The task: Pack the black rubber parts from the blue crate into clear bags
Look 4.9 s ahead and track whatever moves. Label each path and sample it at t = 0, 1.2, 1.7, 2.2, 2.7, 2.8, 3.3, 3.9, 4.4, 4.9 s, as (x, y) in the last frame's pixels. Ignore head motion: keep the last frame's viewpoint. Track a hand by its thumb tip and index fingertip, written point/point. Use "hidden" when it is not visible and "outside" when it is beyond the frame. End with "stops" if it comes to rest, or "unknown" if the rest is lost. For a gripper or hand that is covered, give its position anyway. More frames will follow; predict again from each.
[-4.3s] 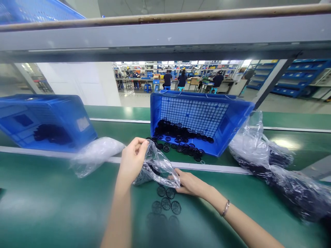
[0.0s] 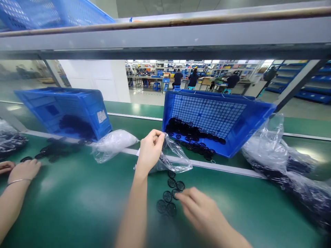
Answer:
clear plastic bag of black parts: (170, 157) (172, 158) (173, 159) (173, 157) (173, 158) (173, 158) (172, 157) (173, 162) (187, 147) (311, 180)
left hand: (164, 134)/(165, 140) (168, 135)/(167, 141) (169, 135)/(169, 142) (168, 135)/(168, 141) (168, 135)/(168, 141) (167, 135)/(167, 140) (166, 134)/(166, 140) (172, 137)/(171, 141) (192, 110)/(189, 116) (239, 132)/(232, 137)
right hand: (186, 201)/(176, 196) (175, 210)/(169, 198) (173, 201)/(168, 193) (182, 187)/(180, 179) (170, 187)/(166, 179) (171, 190)/(169, 185) (172, 176)/(171, 171) (167, 156)/(163, 150) (205, 147)/(200, 149) outside

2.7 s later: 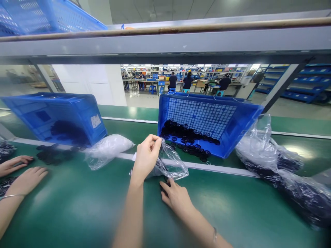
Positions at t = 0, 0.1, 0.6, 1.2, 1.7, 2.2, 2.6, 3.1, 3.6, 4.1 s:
clear plastic bag of black parts: (168, 163) (168, 162) (166, 162) (162, 167) (163, 153) (231, 174) (260, 212) (245, 216) stops
black rubber ring: (164, 188) (167, 191) (169, 181) hidden hidden hidden hidden hidden hidden hidden
left hand: (162, 139)/(162, 145) (160, 139)/(161, 144) (160, 138)/(160, 144) (165, 141)/(165, 145) (183, 114)/(181, 120) (229, 135)/(223, 139) (271, 167)/(265, 171) outside/(316, 211) unknown
right hand: (167, 191)/(162, 184) (168, 195)/(165, 189) (169, 180)/(167, 175) (162, 160)/(157, 154) (198, 151)/(193, 152) outside outside outside/(292, 196) outside/(292, 194) (318, 236)/(292, 201)

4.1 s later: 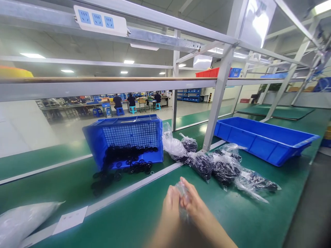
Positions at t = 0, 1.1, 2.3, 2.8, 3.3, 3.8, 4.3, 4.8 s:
clear plastic bag of black parts: (183, 201) (180, 217) (208, 152) stops
left hand: (181, 191)/(184, 200) (190, 207)/(187, 208) (183, 202)/(193, 209) unknown
right hand: (186, 200)/(181, 180) (188, 217)/(187, 219) (248, 144)/(236, 145) unknown

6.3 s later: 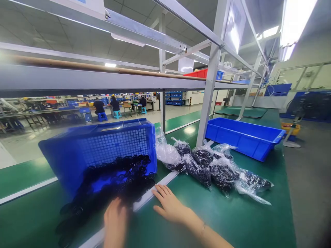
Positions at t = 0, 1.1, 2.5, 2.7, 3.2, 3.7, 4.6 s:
black rubber ring: hidden (130, 216) (161, 233) hidden hidden hidden hidden
left hand: (123, 208)/(122, 200) (103, 207)/(109, 200) (104, 207)/(112, 201) (101, 208)/(110, 201) (95, 208)/(106, 203) stops
right hand: (155, 209)/(152, 191) (132, 223)/(129, 214) (162, 219)/(161, 224) (139, 224)/(136, 226) (136, 247)/(132, 246) (126, 206)/(120, 199) (132, 207)/(129, 210)

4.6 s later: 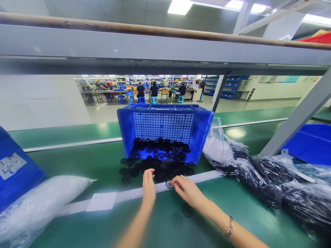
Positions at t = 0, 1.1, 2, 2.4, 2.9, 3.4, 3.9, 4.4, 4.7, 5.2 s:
black rubber ring: hidden hidden (185, 200) (184, 216) (184, 216) hidden hidden hidden hidden hidden
black rubber ring: hidden hidden hidden (177, 176) (186, 201) hidden hidden hidden hidden hidden
black rubber ring: hidden hidden hidden hidden hidden (175, 175) (172, 187) (175, 215) (175, 215) hidden
left hand: (149, 171)/(155, 171) (190, 228)/(187, 208) (164, 192)/(169, 189) (164, 191)/(170, 191) (172, 197)/(176, 192) (181, 207)/(188, 219) (160, 188)/(171, 197) (155, 187)/(165, 194) (156, 187)/(165, 194) (168, 193)/(176, 201)
right hand: (175, 184)/(172, 185) (194, 224)/(184, 210) (186, 198)/(184, 198) (180, 181)/(176, 177) (189, 194)/(186, 197) (181, 180)/(174, 178) (175, 185)/(173, 185) (171, 182)/(166, 179) (170, 177)/(167, 178) (183, 203)/(179, 206)

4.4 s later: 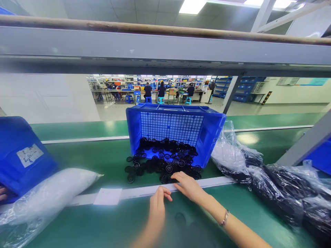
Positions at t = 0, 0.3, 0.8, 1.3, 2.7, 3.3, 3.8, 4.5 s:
black rubber ring: hidden hidden hidden hidden hidden (197, 173) (201, 206) (204, 217)
left hand: (160, 188)/(170, 196) (161, 188)/(171, 196) (174, 195)/(182, 205) (186, 209)/(195, 225) (178, 199)/(188, 213) stops
right hand: (176, 184)/(172, 181) (176, 180)/(172, 180) (189, 208)/(184, 211) (199, 178)/(199, 174) (199, 213)/(195, 213) (196, 176)/(196, 178) (198, 194)/(197, 199) (198, 172)/(196, 170)

